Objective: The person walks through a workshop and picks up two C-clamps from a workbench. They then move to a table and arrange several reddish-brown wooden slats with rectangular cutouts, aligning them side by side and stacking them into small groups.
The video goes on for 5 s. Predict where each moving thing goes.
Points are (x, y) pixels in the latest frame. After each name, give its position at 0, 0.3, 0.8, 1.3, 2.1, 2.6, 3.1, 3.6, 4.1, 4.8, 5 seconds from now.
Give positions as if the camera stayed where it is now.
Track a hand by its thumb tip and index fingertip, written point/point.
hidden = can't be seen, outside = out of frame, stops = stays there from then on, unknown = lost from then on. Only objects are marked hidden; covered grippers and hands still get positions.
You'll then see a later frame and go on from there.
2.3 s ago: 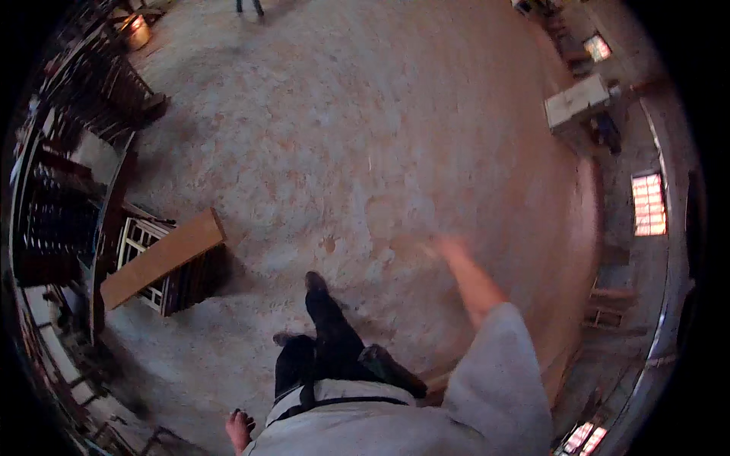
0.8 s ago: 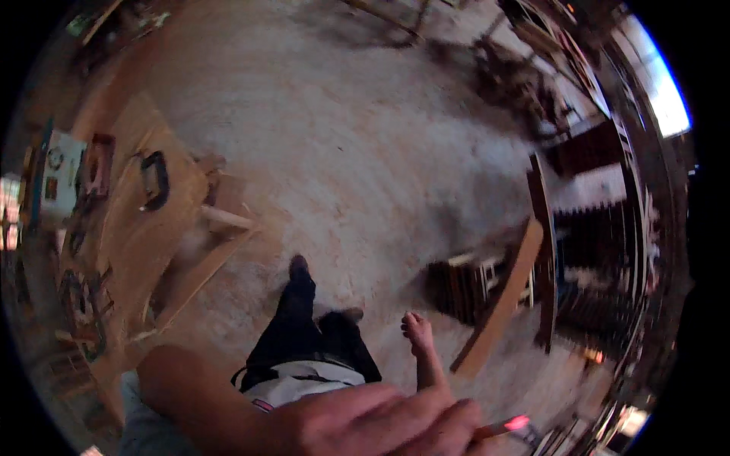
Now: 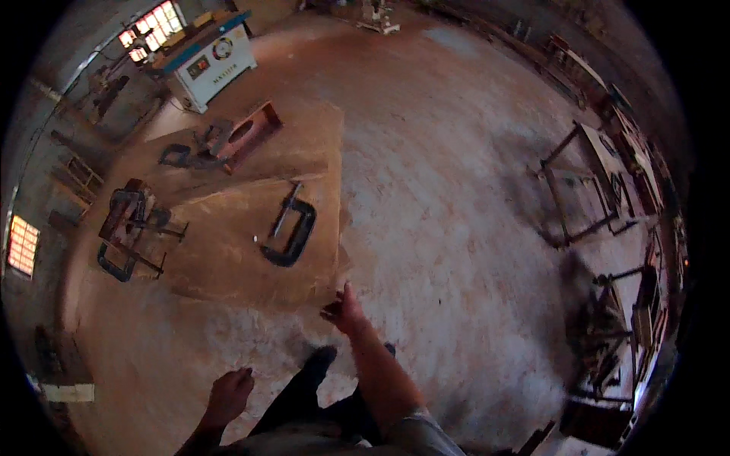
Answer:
large dark C-clamp: hidden hidden hidden hidden (601, 171) (601, 171) (601, 171) (601, 171) (597, 171) (589, 173) (585, 173)
lit cigarette: (280, 449) (262, 402) (318, 332) (376, 250) (397, 172) (468, 140) (513, 122) (541, 110) (579, 124) (585, 136) (588, 137)
left hand: (249, 383)/(249, 374) (274, 410)/(272, 406) (325, 341)/(320, 336) (392, 261)/(385, 256) (408, 177)/(403, 181) (452, 132)/(447, 135) (471, 119)/(469, 123) (541, 117)/(541, 114) (577, 131)/(580, 126) (581, 137)/(586, 137) (584, 136)/(588, 138)
right hand: (347, 287)/(328, 291) (327, 284)/(310, 286) (411, 294)/(401, 288) (467, 344)/(469, 343) (517, 240)/(511, 248) (522, 221)/(519, 226) (560, 188)/(555, 190) (581, 189)/(581, 197) (598, 184)/(602, 191) (588, 182)/(588, 187) (581, 175)/(578, 182)

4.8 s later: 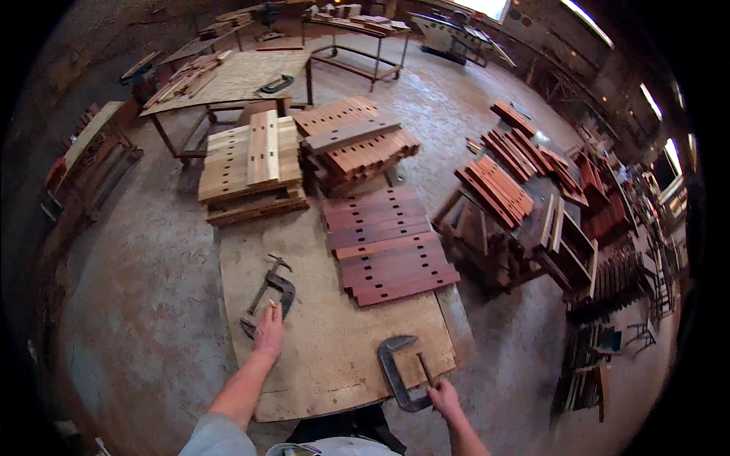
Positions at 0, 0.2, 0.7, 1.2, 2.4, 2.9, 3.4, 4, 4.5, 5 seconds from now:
large dark C-clamp: (403, 373) (397, 378) (398, 378) (391, 378) (152, 390) (122, 286) (129, 195) (182, 123) (216, 87) (238, 73)
smaller grey C-clamp: (270, 296) (267, 296) (278, 317) (307, 414) (93, 378) (77, 254) (115, 178) (172, 106) (207, 79) (231, 73)
lit cigarette: (273, 303) (281, 303) (256, 311) (286, 407) (112, 398) (85, 274) (110, 177) (168, 97) (203, 76) (195, 85)
left hand: (281, 326)/(276, 303) (282, 322)/(284, 303) (268, 338)/(263, 315) (283, 436)/(293, 416) (103, 401)/(107, 401) (76, 277)/(80, 274) (104, 182)/(106, 178) (160, 101)/(163, 98) (197, 80)/(199, 76) (192, 91)/(194, 85)
right hand: (427, 389)/(433, 388) (408, 398)/(414, 398) (408, 395)/(410, 397) (403, 392)/(403, 394) (160, 378)/(162, 398) (131, 277)/(124, 296) (133, 192)/(131, 204) (183, 124)/(181, 130) (212, 90)/(212, 94) (232, 77)/(232, 80)

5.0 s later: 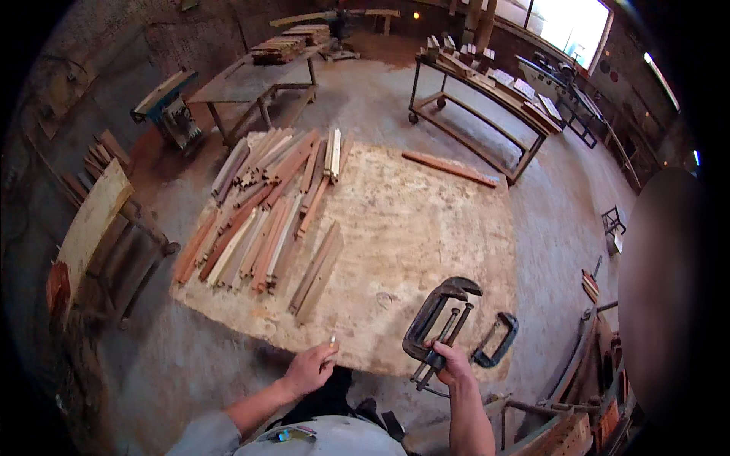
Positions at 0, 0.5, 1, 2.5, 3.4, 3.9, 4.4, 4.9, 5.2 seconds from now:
lit cigarette: (332, 341) (305, 315) (375, 328) outside hidden hidden hidden hidden hidden
left hand: (333, 363)/(335, 349) (306, 337)/(305, 323) (367, 341)/(372, 336) outside unknown
right hand: (435, 344)/(431, 343) (440, 349)/(440, 346) (400, 409)/(403, 406) outside outside outside unknown

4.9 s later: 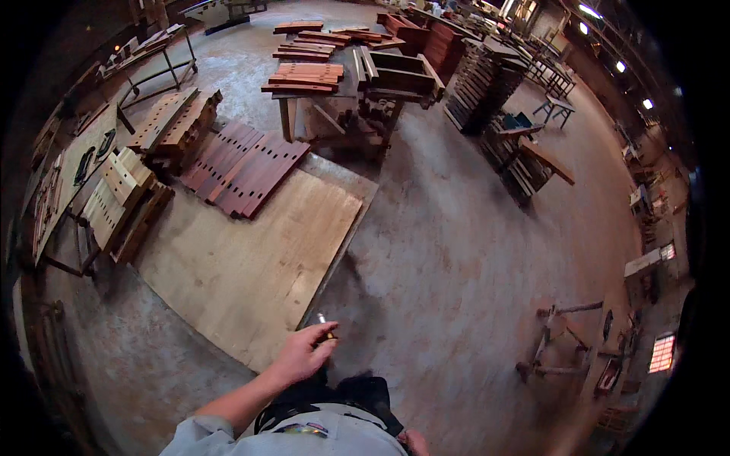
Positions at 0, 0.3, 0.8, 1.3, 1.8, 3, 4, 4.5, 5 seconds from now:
lit cigarette: (323, 321) (375, 261) (510, 149) hidden hidden hidden hidden hidden hidden
left hand: (330, 342)/(333, 325) (388, 281)/(385, 259) (539, 183)/(534, 152) (465, 63)/(475, 49) (390, 30)/(379, 37) (320, 104)/(323, 108) (326, 101)/(327, 106) stops
right hand: (409, 428)/(405, 431) (446, 376)/(442, 379) (480, 267)/(477, 271) (449, 193)/(451, 200) (411, 133)/(412, 139) (328, 95)/(329, 94) (331, 98)/(331, 96) (333, 98)/(333, 99) (333, 98)/(334, 101)

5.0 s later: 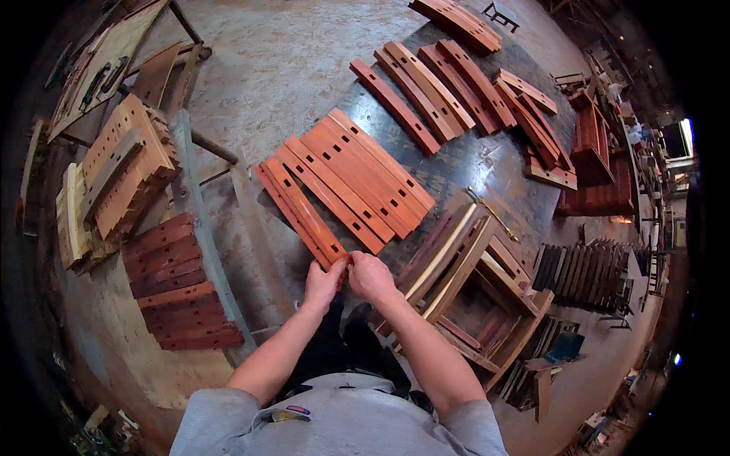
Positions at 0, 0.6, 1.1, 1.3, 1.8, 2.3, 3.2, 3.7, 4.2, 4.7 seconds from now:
bunch of reddish-brown slotted slats: (343, 189) (344, 197) (345, 198) (345, 198) (334, 196) (338, 195) (335, 192) (336, 195) (329, 199) (335, 199)
left hand: (341, 261)/(336, 260) (333, 264)/(334, 259) (331, 266)/(333, 262) (332, 267)/(332, 261) (335, 266)/(330, 259) (333, 249)/(302, 235) (353, 228)/(330, 214) (343, 226)/(343, 224) (327, 229)/(325, 223) (335, 237)/(321, 225)
right hand: (351, 266)/(354, 263) (364, 251)/(381, 235) (372, 235)/(391, 219) (375, 231)/(395, 220) (386, 201)/(404, 179) (391, 188)/(401, 174) (367, 216)/(380, 187) (355, 198)/(372, 209) (347, 208)/(364, 216) (385, 163)/(404, 148)

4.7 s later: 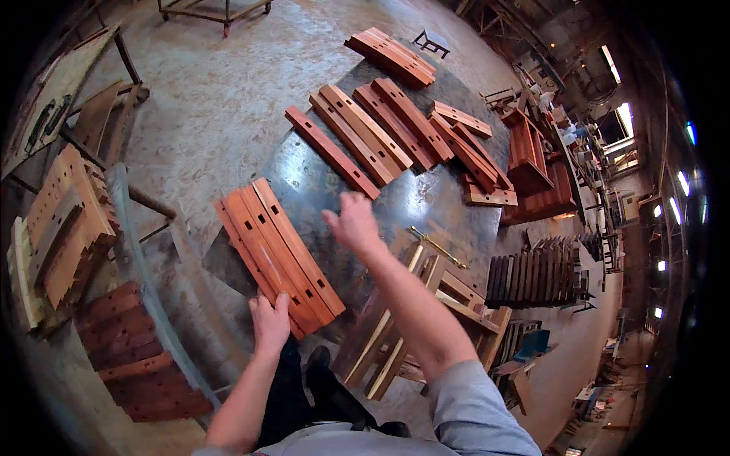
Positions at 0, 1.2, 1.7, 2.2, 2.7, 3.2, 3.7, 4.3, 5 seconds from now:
single reddish slotted slat: (333, 152) (299, 232) (270, 260) (272, 261) (270, 261) (270, 261) (268, 262) (272, 265) (281, 260)
pair of brown slotted slats: (356, 137) (356, 137) (356, 137) (352, 136) (334, 142) (347, 143) (352, 147) stops
left hand: (284, 296)/(268, 285) (276, 290)/(264, 280) (288, 277)/(242, 264) (288, 284)/(248, 260) (282, 282)/(246, 257) (287, 280)/(247, 256) (288, 276)/(248, 254) (288, 278)/(247, 254) (296, 293)/(262, 281)
right hand: (325, 214)/(343, 197) (326, 291)/(325, 281) (341, 241)/(351, 223) (372, 187)/(392, 167) (353, 195)/(365, 173) (377, 188)/(388, 165) (288, 263)/(308, 253) (305, 249)/(309, 250) (299, 250)/(309, 262)

